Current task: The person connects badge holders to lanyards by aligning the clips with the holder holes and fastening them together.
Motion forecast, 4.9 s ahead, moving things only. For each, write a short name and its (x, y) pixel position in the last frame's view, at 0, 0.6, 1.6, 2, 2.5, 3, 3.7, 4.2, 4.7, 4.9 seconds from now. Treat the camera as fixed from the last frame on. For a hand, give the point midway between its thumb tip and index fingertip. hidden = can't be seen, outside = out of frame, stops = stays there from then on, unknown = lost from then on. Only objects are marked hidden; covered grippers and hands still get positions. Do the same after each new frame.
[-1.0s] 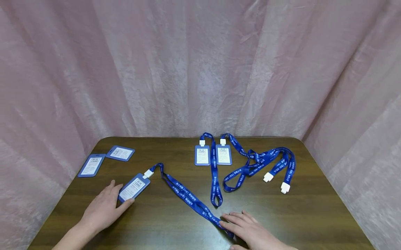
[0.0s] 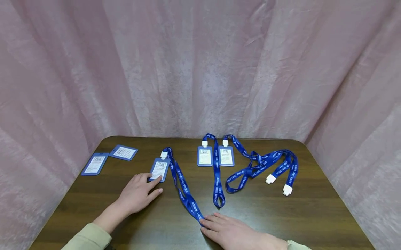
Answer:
blue badge holder with attached lanyard: (160, 169) (176, 157) stops
blue lanyard with white clip: (280, 151) (280, 151) (280, 151) (280, 151) (280, 151) (281, 151) (287, 155) (298, 148) (301, 178) (303, 193)
left hand: (160, 183) (177, 168) (188, 173) (209, 191) (240, 212) (273, 223) unknown
right hand: (201, 240) (196, 212) (232, 192) (264, 185) (286, 184) (285, 185) (279, 179) (336, 125) unknown

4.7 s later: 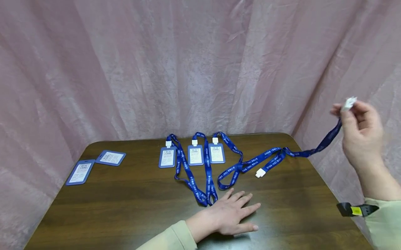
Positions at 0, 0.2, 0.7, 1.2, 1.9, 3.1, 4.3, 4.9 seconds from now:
blue lanyard with white clip: (289, 171) (291, 185) (299, 184) (296, 187) stops
blue badge holder with white card: (111, 158) (111, 158) (111, 158) (111, 158) (111, 157) (125, 172) (151, 193) (150, 200)
left hand: (256, 215) (245, 217) (219, 220) (165, 184) (125, 161) (138, 185) (162, 205) (149, 200)

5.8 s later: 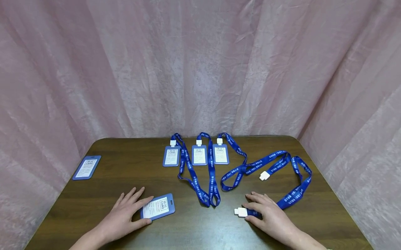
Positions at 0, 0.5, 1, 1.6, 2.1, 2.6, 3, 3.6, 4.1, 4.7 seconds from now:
blue lanyard with white clip: (300, 191) (299, 191) (298, 192) (294, 195) (290, 198) (288, 199) stops
blue badge holder with white card: (157, 208) (166, 216) (180, 220) (191, 221) (197, 223) stops
left hand: (152, 206) (161, 214) (174, 218) (186, 219) (191, 221) unknown
right hand: (241, 211) (239, 214) (236, 216) (232, 218) (226, 220) (224, 220) stops

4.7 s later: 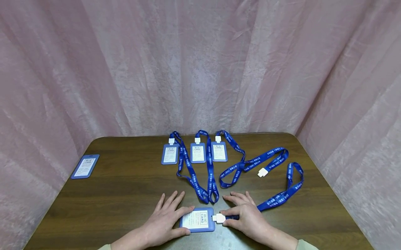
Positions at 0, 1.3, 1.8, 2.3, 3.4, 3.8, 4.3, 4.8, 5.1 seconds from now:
blue lanyard with white clip: (283, 197) (283, 197) (283, 198) (282, 198) (272, 208) (266, 215) (224, 217) (204, 209) (190, 203)
blue badge holder with white card: (197, 220) (197, 220) (197, 220) (197, 219) (183, 221) (163, 217) (141, 209) (124, 201) (117, 197)

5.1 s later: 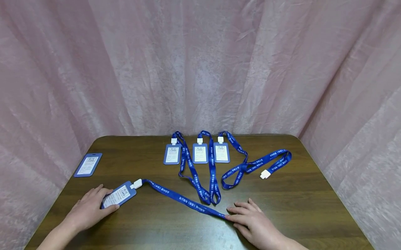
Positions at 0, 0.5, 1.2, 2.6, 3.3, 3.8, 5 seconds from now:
blue lanyard with white clip: (191, 204) (171, 204) (167, 201) (157, 171) (158, 171) (160, 175) (160, 175)
blue badge holder with white card: (119, 196) (119, 191) (121, 189) (146, 155) stops
left hand: (116, 198) (115, 193) (117, 204) (147, 164) (147, 161) (155, 164) (233, 214)
right hand: (226, 220) (200, 242) (197, 243) (167, 206) (166, 202) (193, 191) (264, 173)

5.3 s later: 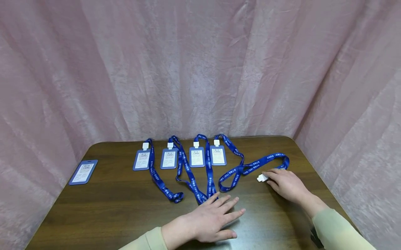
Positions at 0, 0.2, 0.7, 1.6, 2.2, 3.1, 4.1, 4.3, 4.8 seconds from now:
blue lanyard with white clip: (278, 156) (288, 164) (299, 185) (289, 193) (279, 194) (276, 195) (277, 197) (277, 197) hidden
blue badge holder with white card: (83, 172) (83, 172) (83, 172) (83, 172) (83, 172) (85, 171) (92, 172) (99, 175) (109, 180)
right hand: (263, 177) (267, 181) (277, 195) (247, 213) (233, 219) (227, 220) stops

